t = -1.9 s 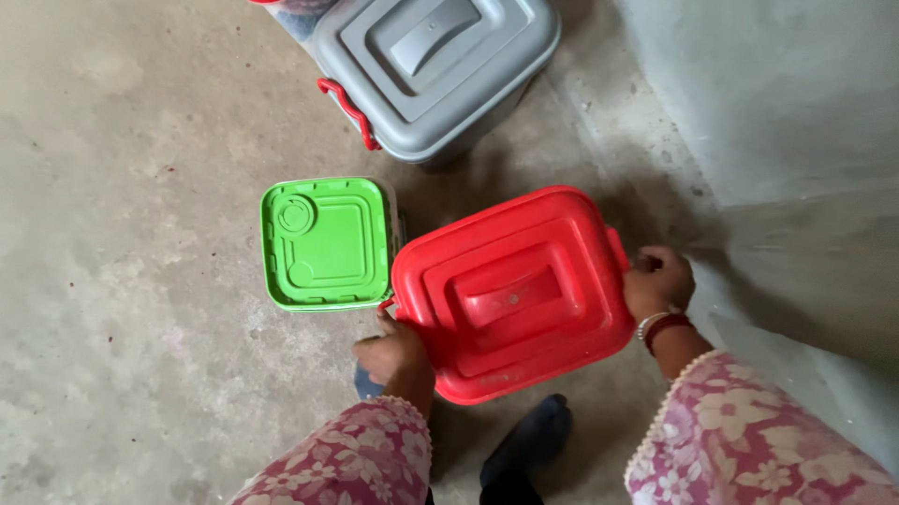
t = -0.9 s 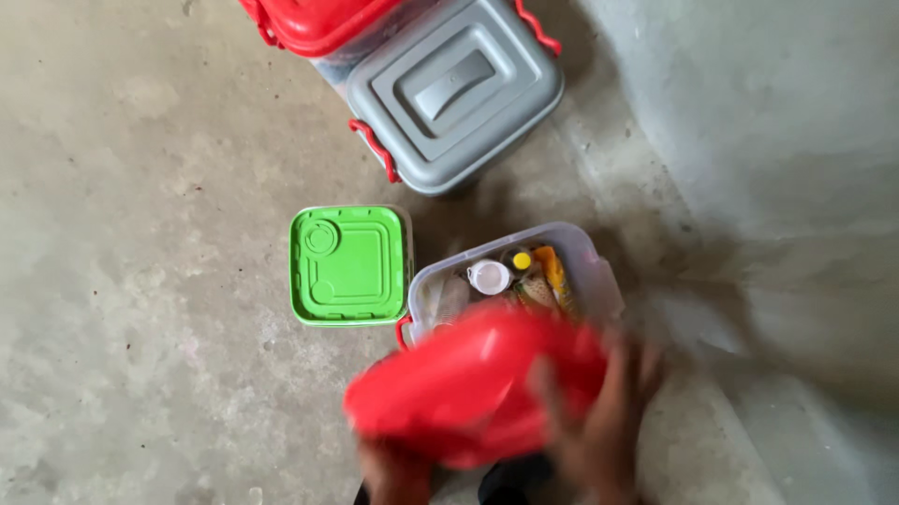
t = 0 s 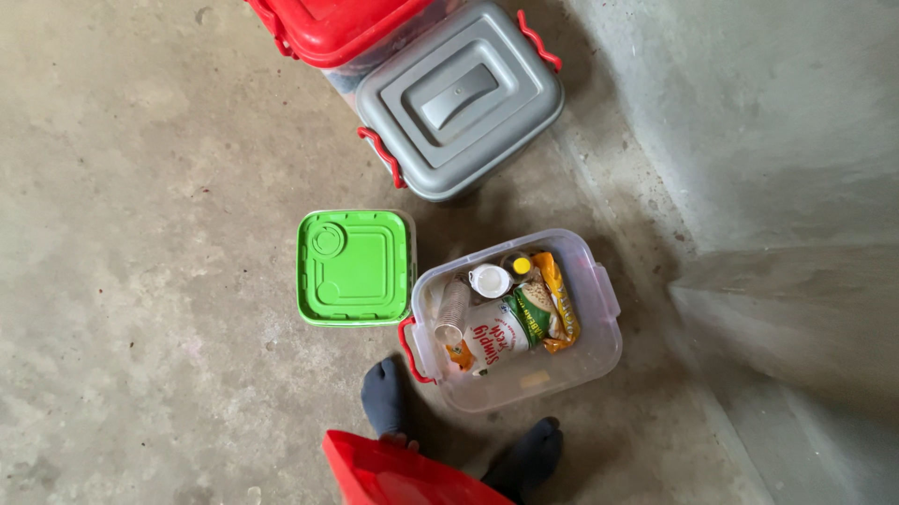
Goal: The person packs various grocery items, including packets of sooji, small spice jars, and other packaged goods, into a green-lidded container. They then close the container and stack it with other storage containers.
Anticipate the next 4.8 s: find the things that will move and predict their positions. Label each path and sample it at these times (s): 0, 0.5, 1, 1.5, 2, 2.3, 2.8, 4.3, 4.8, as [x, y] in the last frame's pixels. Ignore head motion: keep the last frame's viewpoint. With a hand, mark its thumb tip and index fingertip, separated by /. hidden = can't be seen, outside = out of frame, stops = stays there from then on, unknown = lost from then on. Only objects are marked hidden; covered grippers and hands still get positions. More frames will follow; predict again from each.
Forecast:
small red lid: [400, 477] [473, 366] [495, 307] [507, 307] [506, 311] [504, 313] [511, 313] [616, 256] [606, 238]
clear plastic bin with groceries: [515, 320] [515, 320] hidden hidden hidden hidden [512, 319] [609, 264] [601, 248]
left hand: [345, 448]/[379, 429] [355, 393]/[402, 380] [427, 336]/[410, 339] [447, 332]/[404, 327] [448, 343]/[409, 328] [441, 352]/[389, 333] [444, 345]/[405, 336] [561, 207]/[547, 162] [528, 203]/[545, 166]
right hand: [532, 441]/[574, 400] [533, 377]/[577, 338] [565, 286]/[602, 248] [584, 291]/[596, 260] [582, 309]/[597, 271] [578, 313]/[608, 267] [587, 304]/[584, 279] [691, 292]/[663, 305] [671, 291]/[654, 307]

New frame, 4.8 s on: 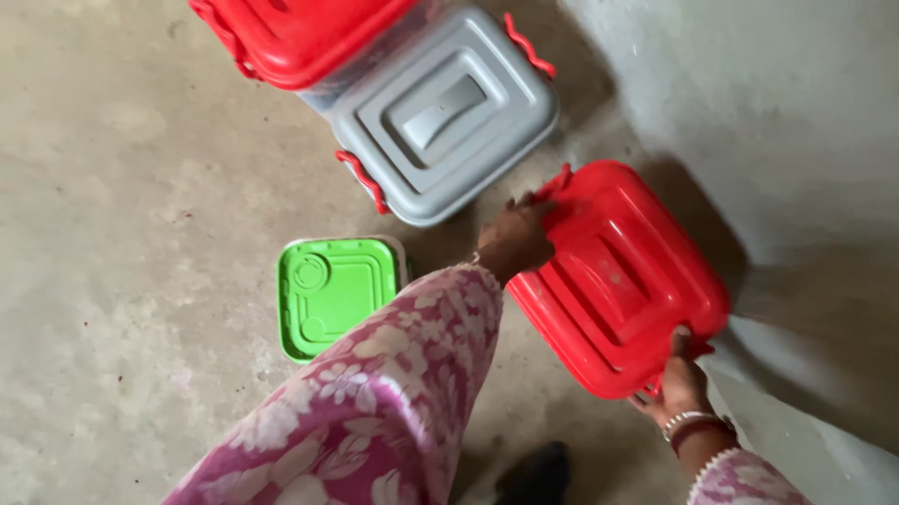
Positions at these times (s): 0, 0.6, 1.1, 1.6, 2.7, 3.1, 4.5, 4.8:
small red lid: [618, 278] [573, 277] stops
clear plastic bin with groceries: [612, 283] [515, 291] stops
green square lid: [334, 292] [344, 316] [357, 296] [354, 295] [283, 457] [282, 369] [335, 431] [339, 416]
left hand: [536, 244]/[553, 203] [342, 254]/[331, 236] [305, 285]/[307, 283] [308, 283]/[308, 277] [243, 414]/[255, 406] [253, 358]/[258, 344] [290, 410]/[290, 407] [296, 398]/[296, 392]
right hand: [686, 330]/[668, 340] [452, 308]/[457, 298] [415, 284]/[421, 276] [416, 287]/[426, 277] [304, 499]/[302, 493] [316, 383]/[315, 359] [384, 416]/[385, 386] [393, 395]/[392, 366]

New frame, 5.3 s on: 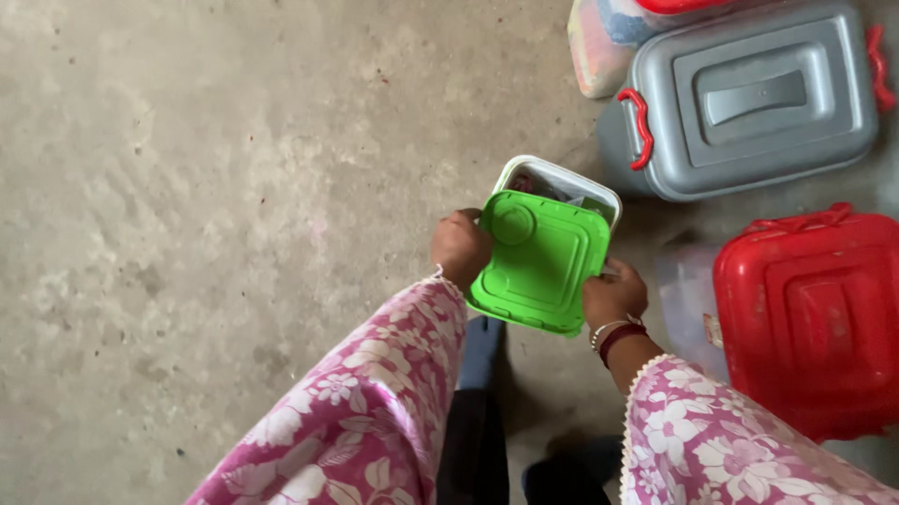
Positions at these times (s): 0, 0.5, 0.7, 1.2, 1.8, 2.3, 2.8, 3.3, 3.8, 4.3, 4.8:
green square lid: [539, 262] [539, 250] [538, 250] [535, 251] [535, 254] [533, 253] [518, 260] [525, 260] [516, 263] [522, 290] [823, 329]
green and white Swadist tub: [556, 189] [556, 189] [556, 189] [556, 189] [556, 189] [556, 189] [556, 189] [556, 189] [532, 251] [550, 299] [850, 350]
left hand: [481, 227]/[482, 212] [492, 203]/[495, 188] [494, 201]/[496, 185] [493, 200]/[496, 184] [495, 200]/[497, 188] [501, 224]/[527, 167] [497, 240]/[533, 180] [496, 285]/[498, 190] [475, 256]/[457, 238] [496, 283]/[506, 261] [891, 331]/[890, 297]
right hand: [588, 274]/[601, 262] [588, 256]/[599, 249] [588, 259]/[598, 249] [588, 262]/[598, 247] [590, 263]/[600, 254] [566, 265]/[609, 212] [540, 304]/[579, 223] [546, 310]/[591, 244] [571, 296]/[586, 281] [600, 383]/[597, 355] outside

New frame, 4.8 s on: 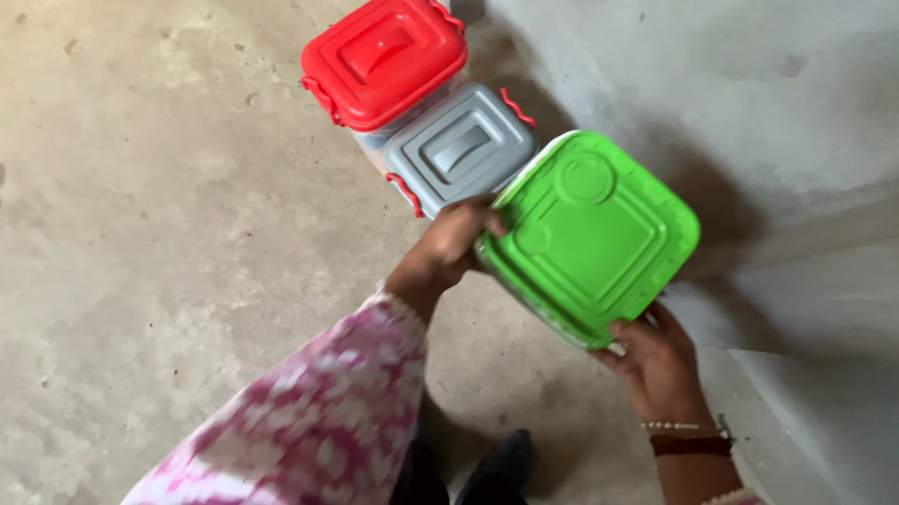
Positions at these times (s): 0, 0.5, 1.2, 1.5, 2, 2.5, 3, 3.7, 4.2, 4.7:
green square lid: [590, 236] [637, 215] [644, 235] stops
green and white Swadist tub: [583, 241] [611, 240] [558, 179] stops
grey lid: [459, 146] [459, 146] [459, 146] [467, 154] [457, 142] [376, 215] [376, 217] [371, 214] [370, 212] [367, 207]
grey bin with red handles: [459, 154] [459, 154] [459, 154] [465, 156] [446, 135] [359, 197] [345, 191] [315, 178] stops
left hand: [494, 224]/[511, 204] [559, 205]/[549, 177] [405, 186]/[410, 210] [411, 189]/[409, 214] [393, 169]/[413, 194] [315, 237]/[337, 261] [303, 239]/[316, 248] [303, 219]/[313, 251] [316, 207]/[316, 248] [287, 215]/[311, 240]
right hand: [615, 321]/[615, 289] [662, 288]/[659, 264] [469, 242]/[469, 241] [480, 212]/[486, 222] [467, 196]/[476, 206] [448, 192]/[472, 190] [440, 175]/[452, 181] [423, 161]/[435, 175] [409, 162]/[428, 167] [405, 155]/[441, 162]

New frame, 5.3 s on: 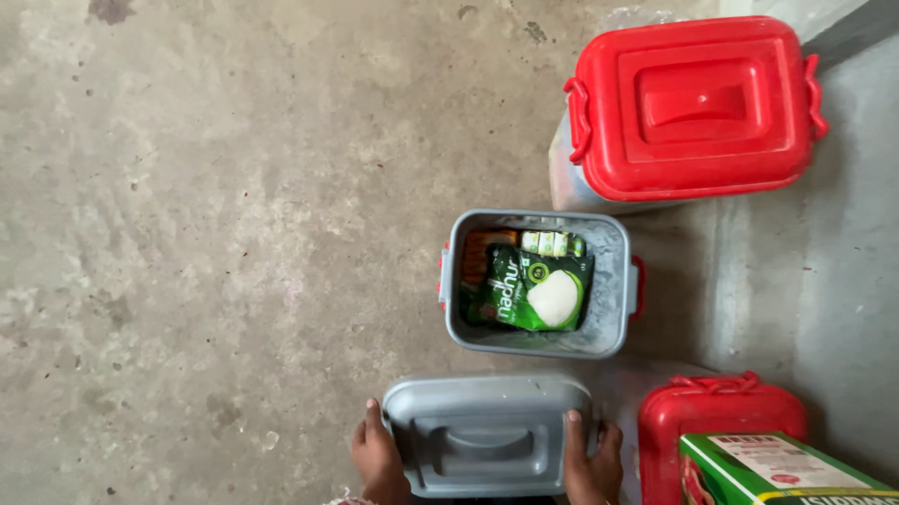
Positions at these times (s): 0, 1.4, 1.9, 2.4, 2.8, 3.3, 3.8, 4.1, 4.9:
grey lid: [486, 438] [494, 403] [522, 288] [541, 282] stops
grey bin with red handles: [538, 283] [538, 283] [538, 283] [538, 283] [538, 283] [538, 283] [538, 283] [538, 283] [540, 263]
left hand: [371, 404]/[380, 415] [384, 364]/[395, 376] [459, 267]/[415, 264] [474, 279]/[446, 265] [470, 272]/[440, 256] [468, 270]/[439, 257] [471, 273]/[403, 241] [466, 277]/[406, 241] [467, 276]/[431, 251]
right hand: [571, 414]/[604, 420] [577, 372]/[607, 383] [601, 279]/[619, 280] [612, 285]/[621, 278] [606, 283]/[619, 274] [601, 281]/[627, 268] [599, 283]/[625, 275] [603, 286]/[615, 280] [600, 280]/[621, 266]

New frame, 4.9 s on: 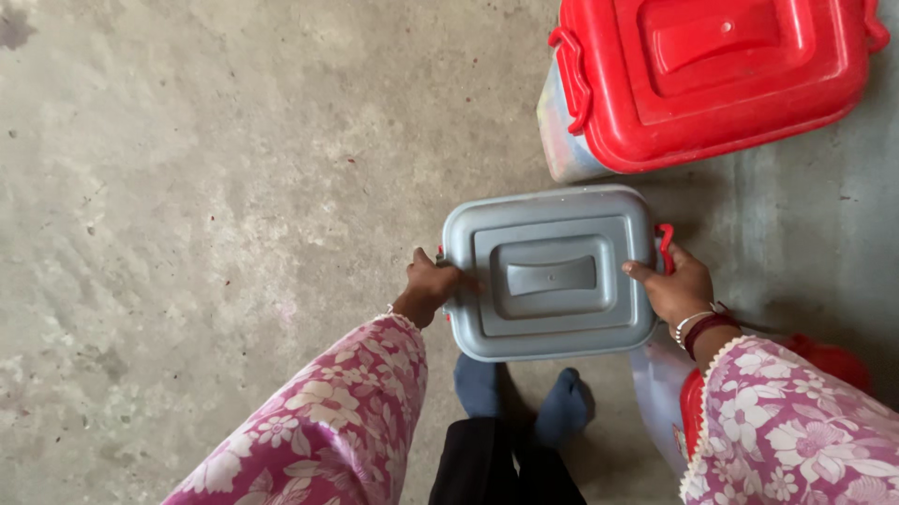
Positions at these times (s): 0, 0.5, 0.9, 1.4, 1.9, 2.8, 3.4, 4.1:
grey lid: [551, 275] [547, 269] [548, 267] [547, 277] [562, 287] [783, 233] [795, 205] [795, 205]
grey bin with red handles: [551, 275] [546, 270] [548, 268] [547, 279] [561, 288] [770, 239] [771, 217] [771, 217]
large clear container with red lid: [715, 53] [715, 53] [715, 53] [715, 53] [715, 53] [715, 53] [715, 53] [727, 30]
left hand: [474, 284]/[431, 260] [482, 279]/[427, 260] [483, 276]/[444, 253] [477, 291]/[441, 264] [473, 302]/[461, 281] [661, 276]/[617, 252] [598, 232]/[529, 222] [575, 79]/[566, 116]
right hand: [623, 264]/[644, 242] [626, 257]/[647, 236] [626, 256]/[649, 229] [619, 277]/[647, 252] [622, 277]/[627, 273] [792, 225]/[779, 223] [829, 150]/[822, 168] [830, 38]/[807, 47]

